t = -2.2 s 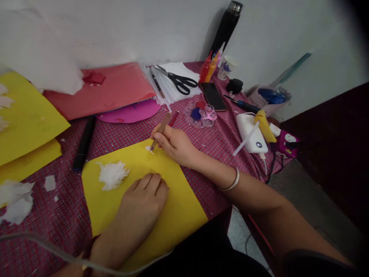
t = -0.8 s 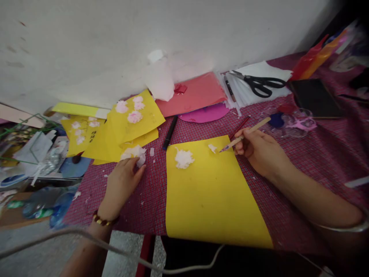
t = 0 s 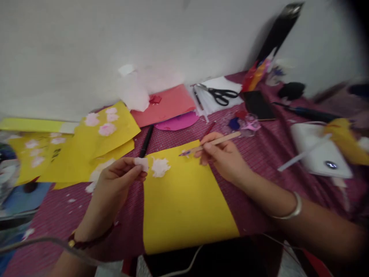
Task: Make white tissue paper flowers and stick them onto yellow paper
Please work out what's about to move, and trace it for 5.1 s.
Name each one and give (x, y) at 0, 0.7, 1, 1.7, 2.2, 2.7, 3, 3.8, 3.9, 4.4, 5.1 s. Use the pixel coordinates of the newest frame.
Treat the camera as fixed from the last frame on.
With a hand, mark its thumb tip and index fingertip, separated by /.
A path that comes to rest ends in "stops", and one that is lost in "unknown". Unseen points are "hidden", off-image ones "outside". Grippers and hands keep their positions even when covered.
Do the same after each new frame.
wooden stick tool with purple tip: (211, 143) (207, 155) (216, 145) (231, 131) (218, 134) (213, 132) (204, 136) (216, 133) (215, 135) (212, 139) (214, 137)
white tissue paper piece: (142, 164) (174, 157) (177, 150) (198, 138) (198, 146) (194, 151) (191, 152) stops
left hand: (144, 168)/(141, 165) (177, 161)/(174, 157) (173, 144)/(178, 149) (195, 140)/(196, 135) (186, 154)/(191, 145) (186, 151)/(186, 154) (185, 151)/(184, 154) (115, 160)/(116, 156) (107, 166)/(108, 163) (112, 169)/(117, 163) (127, 159)/(126, 165)
right hand: (204, 143)/(204, 144) (195, 158)/(187, 157) (207, 145)/(200, 146) (221, 131)/(215, 129) (210, 130)/(209, 137) (201, 136)/(203, 140) (195, 142)/(195, 145) (206, 132)/(205, 138) (205, 135)/(205, 140) (205, 140)/(204, 144) (204, 139)/(202, 142)

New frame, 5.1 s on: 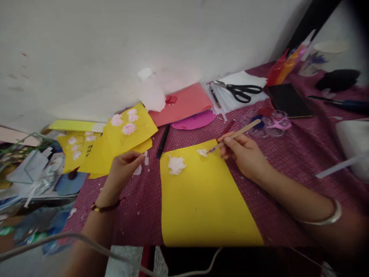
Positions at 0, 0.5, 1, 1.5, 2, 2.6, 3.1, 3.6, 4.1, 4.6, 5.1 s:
wooden stick tool with purple tip: (234, 136) (237, 151) (243, 150) (237, 154) (234, 154) (235, 155) (236, 152) (230, 150) (236, 151) (248, 142) (238, 133)
white tissue paper piece: (143, 157) (192, 156) (192, 156) (192, 157) (194, 161) (193, 162) (194, 162) (190, 158) (199, 158) (219, 150) (214, 150)
left hand: (146, 156)/(145, 161) (190, 158)/(195, 156) (188, 158)/(195, 156) (189, 159)/(194, 157) (191, 162)/(195, 162) (191, 162)/(195, 162) (193, 164)/(194, 157) (193, 159)/(190, 155) (196, 156)/(195, 155) (211, 150)/(211, 149) (207, 149)/(206, 141)
right hand: (223, 138)/(220, 141) (225, 152)/(216, 154) (232, 152)/(221, 153) (224, 157)/(214, 157) (223, 156)/(213, 156) (224, 157)/(215, 160) (223, 155)/(215, 158) (220, 151)/(215, 149) (220, 155)/(216, 153) (237, 139)/(223, 142) (225, 129)/(223, 139)

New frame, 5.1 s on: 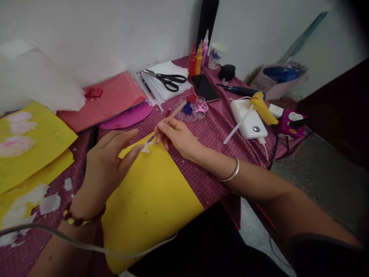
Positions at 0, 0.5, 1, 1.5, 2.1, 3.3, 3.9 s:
wooden stick tool with purple tip: (167, 122) (153, 130) (142, 140) (157, 126) (164, 129) (162, 134) (174, 115)
white tissue paper piece: (50, 204) (50, 204) (50, 204) (50, 204) (50, 204) (124, 151) (146, 132)
left hand: (140, 147)/(139, 137) (134, 159)/(132, 166) (133, 156)/(131, 164) unknown
right hand: (154, 121)/(156, 132) (145, 138)/(148, 142) (141, 145)/(143, 145) (149, 131)/(154, 135) (153, 134)/(154, 139) (146, 138)/(139, 141) (153, 117)/(152, 129)

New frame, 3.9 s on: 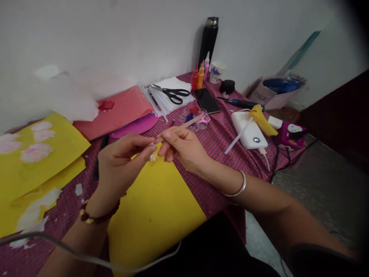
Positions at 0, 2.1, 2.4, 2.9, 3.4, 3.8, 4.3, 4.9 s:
wooden stick tool with purple tip: (179, 129) (163, 136) (162, 155) (162, 156) (163, 155) (164, 154) (163, 154) (161, 155)
white tissue paper piece: (155, 143) (151, 158) stops
left hand: (155, 147)/(153, 143) (127, 154)/(132, 158) (97, 149)/(100, 146) outside outside (42, 204)/(53, 199) (38, 196)/(42, 203) (34, 201)/(35, 204)
right hand: (162, 131)/(160, 141) (152, 137)/(158, 142) (151, 165)/(158, 166) (152, 165)/(160, 165) (156, 161)/(161, 166) (154, 163)/(162, 164) (152, 163)/(160, 165) (150, 166)/(158, 167)

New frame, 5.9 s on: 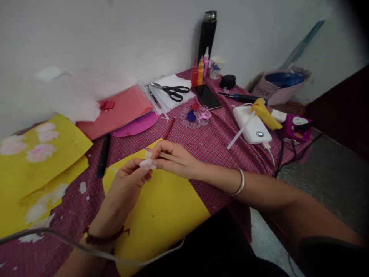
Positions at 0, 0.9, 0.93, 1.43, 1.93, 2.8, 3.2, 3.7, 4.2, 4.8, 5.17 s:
wooden stick tool with purple tip: (167, 156) (167, 162) (167, 162) (162, 157) (143, 129) (157, 143) (157, 138) (165, 136) stops
white tissue paper piece: (148, 164) (132, 162) (133, 162) (132, 164) (119, 146) (148, 157) stops
left hand: (151, 167)/(147, 166) (137, 163)/(137, 164) (133, 162)/(136, 163) (132, 162)/(130, 168) (122, 147)/(122, 150) (137, 154)/(137, 164) unknown
right hand: (151, 164)/(155, 160) (149, 168)/(144, 172) (149, 167)/(144, 170) (151, 156)/(145, 163) (132, 127)/(131, 135) (148, 152)/(150, 156) (148, 145)/(150, 149) (156, 141)/(161, 145) (160, 138)/(159, 144) (156, 141)/(159, 146) (154, 143)/(160, 147)

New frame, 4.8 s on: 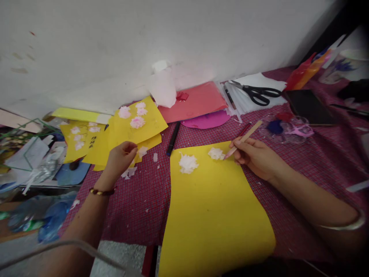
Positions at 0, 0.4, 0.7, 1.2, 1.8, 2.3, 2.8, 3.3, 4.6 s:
wooden stick tool with purple tip: (243, 139) (243, 140) (249, 138) (251, 147) (265, 139) (270, 135) (248, 138) (252, 134) (236, 141)
white tissue paper piece: (142, 152) (142, 150) (162, 144) (215, 154) (223, 147) (243, 144) (233, 150) (224, 152) (219, 153)
left hand: (138, 149)/(137, 149) (146, 150)/(142, 149) (164, 143)/(160, 146) (217, 154)/(210, 154) (221, 144)/(219, 142) (236, 152)/(242, 151) (220, 151)/(215, 154) (219, 155)/(213, 159) (218, 152)/(213, 154)
right hand: (232, 142)/(232, 147) (232, 143)/(233, 148) (235, 141)/(234, 145) (233, 150)/(229, 155) (252, 138)/(243, 138) (254, 127)/(250, 135) (241, 135)/(240, 141) (234, 136)/(234, 143) (225, 147)/(221, 150)

